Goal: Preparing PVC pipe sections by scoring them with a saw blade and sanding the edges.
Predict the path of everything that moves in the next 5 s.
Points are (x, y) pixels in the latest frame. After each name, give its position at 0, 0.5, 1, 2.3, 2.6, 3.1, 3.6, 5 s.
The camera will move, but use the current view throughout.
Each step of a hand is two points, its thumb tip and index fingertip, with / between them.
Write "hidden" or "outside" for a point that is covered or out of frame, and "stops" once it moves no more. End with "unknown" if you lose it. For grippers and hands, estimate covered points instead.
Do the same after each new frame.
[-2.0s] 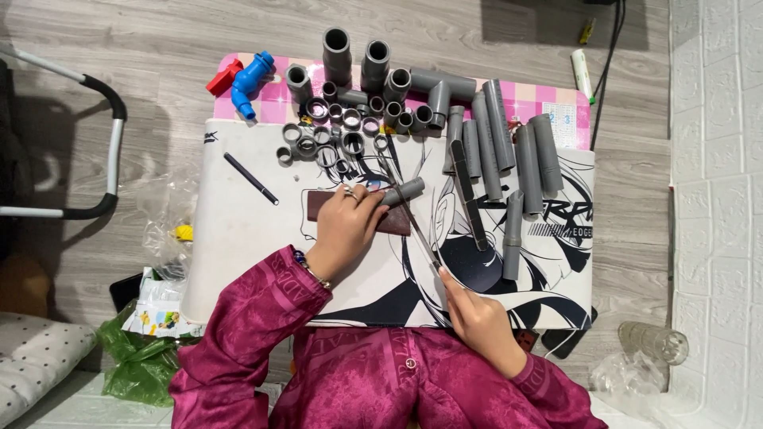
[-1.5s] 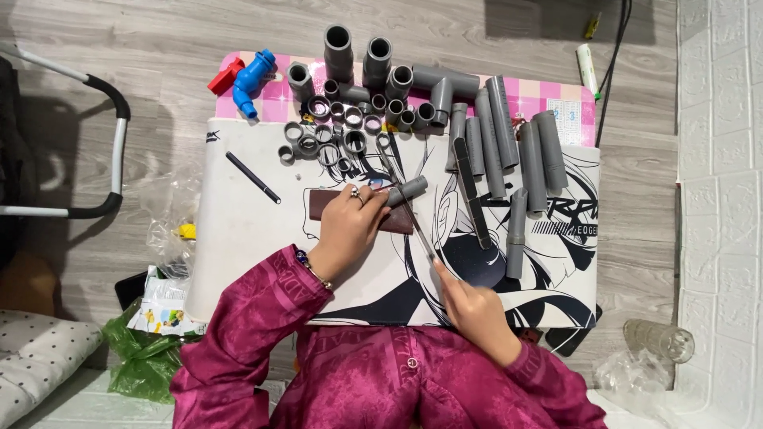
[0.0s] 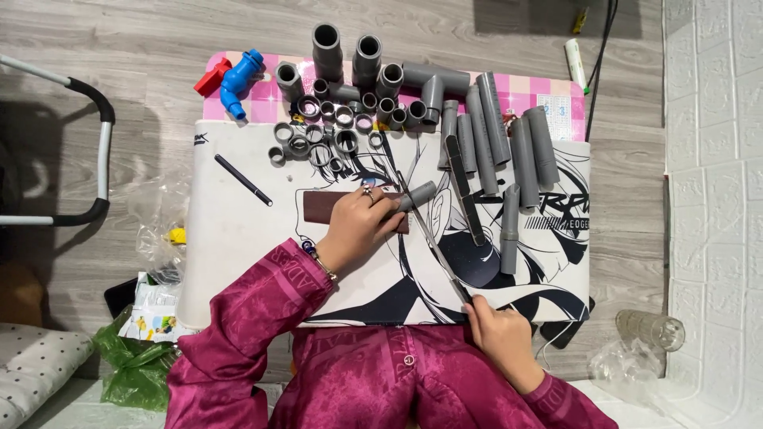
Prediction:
small hacksaw with black handle: (436, 250) (432, 241) (429, 233) (430, 232) (433, 235) (433, 233) (425, 221) (428, 220)
left hand: (399, 213)/(392, 207) (395, 206)/(394, 199) (408, 210)/(398, 207) (405, 212)/(401, 206) (406, 212)/(400, 207) (405, 214)/(402, 207) (410, 216)/(403, 211) (419, 218)/(408, 211)
right hand: (466, 300)/(474, 300) (462, 292)/(472, 294) (456, 287)/(464, 287) (460, 283)/(472, 286) (462, 284)/(474, 289) (463, 281)/(477, 287) (450, 274)/(463, 279) (453, 275)/(468, 282)

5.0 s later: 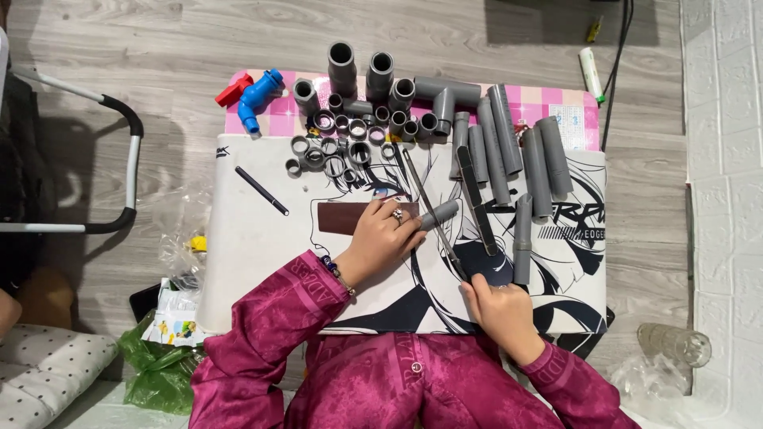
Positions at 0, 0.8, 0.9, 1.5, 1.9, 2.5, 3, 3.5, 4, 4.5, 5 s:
small hacksaw with black handle: (439, 231) (429, 235) (429, 235) (439, 232) (446, 229) (436, 230) (446, 242) (443, 241) (449, 254) stops
brown sandpaper block: (341, 218) (341, 218) (341, 218) (383, 220) (400, 211) (360, 209) (351, 212) stops
left hand: (429, 229)/(419, 222) (406, 237)/(403, 223) (407, 237)/(402, 223) (375, 226)/(378, 194) (393, 230)/(390, 202) (417, 219)/(409, 220) (410, 219)/(404, 218) (420, 220)/(407, 214) stops
right hand: (464, 285)/(479, 293) (456, 284)/(466, 292) (456, 285)/(466, 292) (464, 288)/(471, 291) (469, 286)/(478, 287) (464, 285)/(475, 288) (478, 293)/(489, 298) (474, 294)/(485, 300) (476, 301)/(487, 306) (476, 308)/(488, 303) (482, 307)/(490, 307)

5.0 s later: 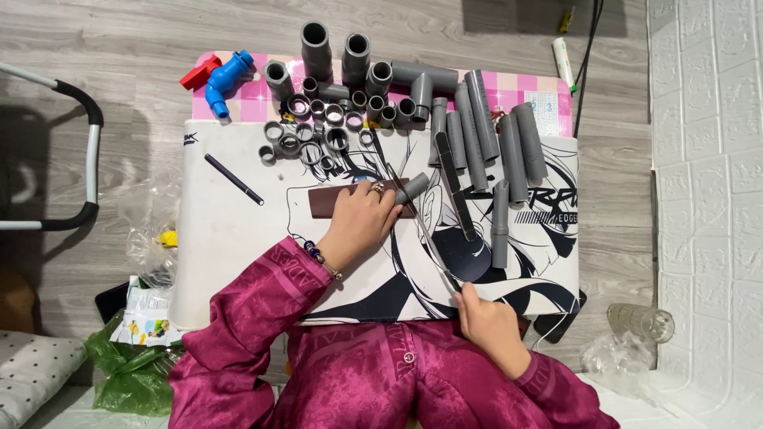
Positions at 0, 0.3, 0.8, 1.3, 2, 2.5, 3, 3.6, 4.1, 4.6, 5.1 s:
small hacksaw with black handle: (429, 243) (431, 241) (426, 234) (441, 252) (441, 250) (432, 247) (422, 222) (424, 231) (432, 230) (441, 227) (438, 213)
left hand: (399, 204)/(388, 199) (400, 205)/(388, 198) (399, 205)/(388, 202) (401, 206)/(389, 201) (400, 205)/(388, 201) (399, 206)/(388, 202) (399, 203)/(387, 200) (401, 210)/(388, 205) (405, 203)/(388, 198) (407, 202)/(390, 195) (416, 217)/(402, 233)
right hand: (463, 293)/(471, 293) (465, 287)/(474, 288) (460, 278)/(471, 281) (471, 298)/(479, 299) (474, 296)/(484, 296) (459, 294)/(469, 292) (448, 262)/(457, 266) (452, 284)/(463, 286) (457, 274)/(468, 282) (464, 266)/(473, 265) (479, 232)/(496, 248)

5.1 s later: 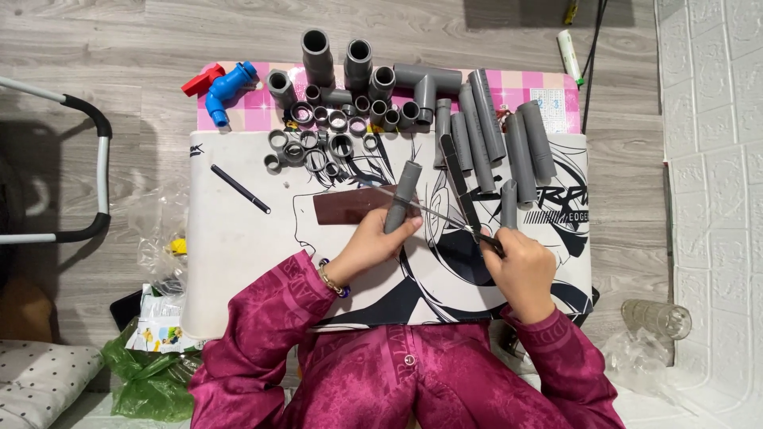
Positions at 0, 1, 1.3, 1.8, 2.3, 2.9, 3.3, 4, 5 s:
small hacksaw with black handle: (441, 217) (427, 233) (427, 238) (421, 224) (421, 224) (422, 238) (430, 239) (454, 235) (427, 204)
left hand: (418, 221)/(405, 238) (387, 214)/(387, 193) (383, 212)/(387, 193) (388, 211)/(394, 197) (390, 214)/(394, 199) (383, 216)/(388, 198) (388, 217)/(394, 196) (385, 216)/(398, 201) (378, 215)/(375, 200)
right hand: (483, 234)/(500, 250) (462, 289)/(459, 265) (463, 294)/(458, 268) (448, 287)/(440, 266) (450, 284)/(442, 262) (452, 299)/(451, 277) (466, 300)/(463, 277) (511, 299)/(498, 274) (466, 244)/(460, 213)

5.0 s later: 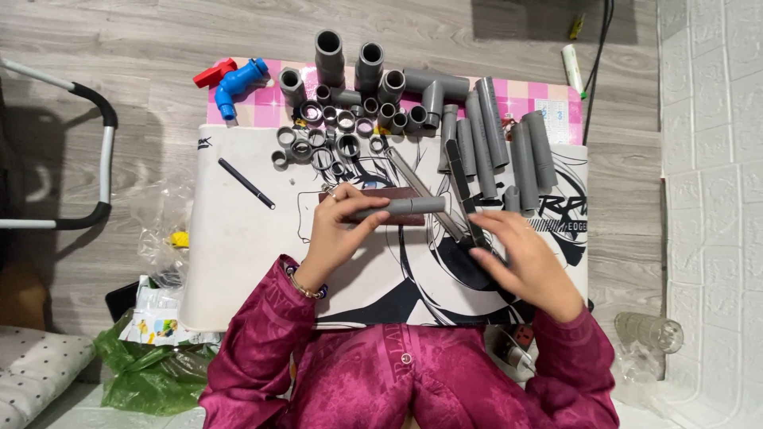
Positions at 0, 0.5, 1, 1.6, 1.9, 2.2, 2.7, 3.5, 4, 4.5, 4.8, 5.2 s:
gray PVC pipe section: (403, 206) (410, 209) (412, 218) (414, 221) (410, 222) (408, 225) (412, 226) (408, 231) (410, 241) (406, 227) (417, 236) (410, 237)
small hacksaw with black handle: (436, 207) (423, 194) stops
left hand: (389, 216)/(387, 202) (393, 209)/(404, 199) (402, 219)/(397, 208) (406, 219)/(398, 212) (405, 219)/(398, 214) (405, 220)/(396, 216) (409, 224)/(398, 218) (412, 227)/(404, 227) (418, 237)/(408, 239) (411, 223)/(402, 223) (414, 216)/(404, 219) (405, 235)/(403, 229)
right hand: (474, 248)/(469, 217) (428, 211)/(425, 203) (424, 199)/(430, 212) (428, 198)/(432, 213) (427, 201)/(433, 217) (425, 203)/(429, 219) (429, 203)/(431, 221) (426, 211)/(432, 228) (423, 222)/(431, 240) (419, 220)/(429, 222) (421, 235)/(433, 228) (417, 241)/(435, 239)

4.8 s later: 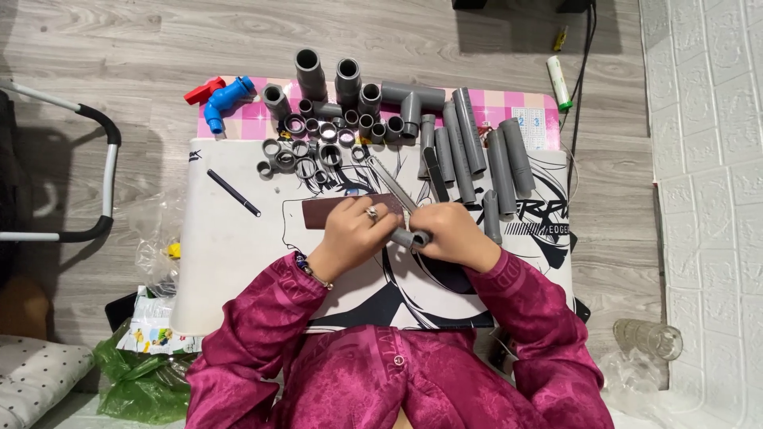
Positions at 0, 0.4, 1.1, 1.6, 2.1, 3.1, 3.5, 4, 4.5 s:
gray PVC pipe section: (402, 237) (397, 240) (396, 248) (403, 234) (408, 234) (411, 212) (406, 236) (408, 222) (401, 255)
left hand: (396, 217)/(388, 221) (391, 237)/(387, 231) (399, 255)/(398, 251) (380, 213)/(389, 216) (389, 227)/(390, 226) (383, 206)/(388, 207) (395, 232)/(401, 225) (404, 232)/(419, 215) (406, 268)/(413, 262)
right hand: (407, 237)/(417, 230) (404, 244)/(422, 241) (404, 260)/(421, 256) (419, 235)/(429, 235) (427, 233)/(430, 235) (424, 214)/(436, 218) (410, 242)/(431, 240) (410, 235)/(433, 238) (408, 264)/(432, 263)

